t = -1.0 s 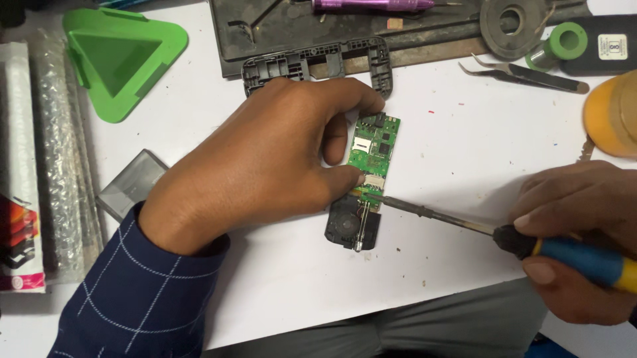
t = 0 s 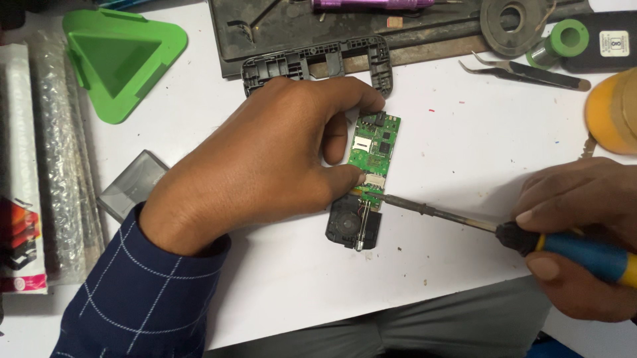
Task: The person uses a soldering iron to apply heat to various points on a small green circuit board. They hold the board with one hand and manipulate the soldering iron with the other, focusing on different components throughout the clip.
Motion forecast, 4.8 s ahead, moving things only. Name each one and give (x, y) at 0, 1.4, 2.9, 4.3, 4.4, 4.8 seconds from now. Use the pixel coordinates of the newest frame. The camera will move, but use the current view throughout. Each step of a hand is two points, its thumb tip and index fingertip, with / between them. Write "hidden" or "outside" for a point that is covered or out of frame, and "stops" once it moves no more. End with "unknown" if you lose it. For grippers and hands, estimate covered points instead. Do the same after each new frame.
green circuit board with black speaker end: (366, 177) (366, 176) (367, 176) (387, 168) (387, 168) (386, 162)
left hand: (342, 176)/(369, 114) (349, 178)/(371, 112) (345, 177)/(369, 113) (333, 198)/(392, 137) (333, 197)/(391, 139) (340, 183)/(361, 132)
right hand: (530, 249)/(529, 207) (543, 243)/(545, 204) (550, 246)/(554, 210) (528, 250)/(536, 210) (528, 249)/(533, 208) (536, 243)/(543, 203)

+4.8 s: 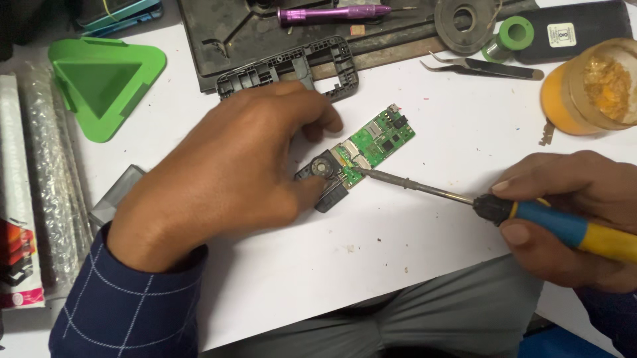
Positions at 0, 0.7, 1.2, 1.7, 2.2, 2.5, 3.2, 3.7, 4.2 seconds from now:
green circuit board with black speaker end: (358, 156) (368, 157) stops
soldering iron with blue and yellow handle: (493, 208) (499, 202) (512, 218) (501, 216) (501, 206) (502, 208) (497, 209) (517, 196) (521, 188)
left hand: (318, 179)/(332, 130) (338, 165)/(345, 143) (337, 172)/(365, 139) (341, 167)/(363, 142) (339, 167)/(367, 139) (333, 168)/(365, 141) (319, 179)/(361, 144) (318, 183)/(360, 132) (290, 124)/(290, 83)
right hand: (509, 222)/(512, 184) (516, 217)/(523, 183) (528, 222)/(538, 191) (515, 220)/(524, 196) (518, 206)/(522, 187) (518, 211)/(526, 189) (513, 212)/(517, 192) (536, 196)/(538, 184) (545, 189)/(539, 177)

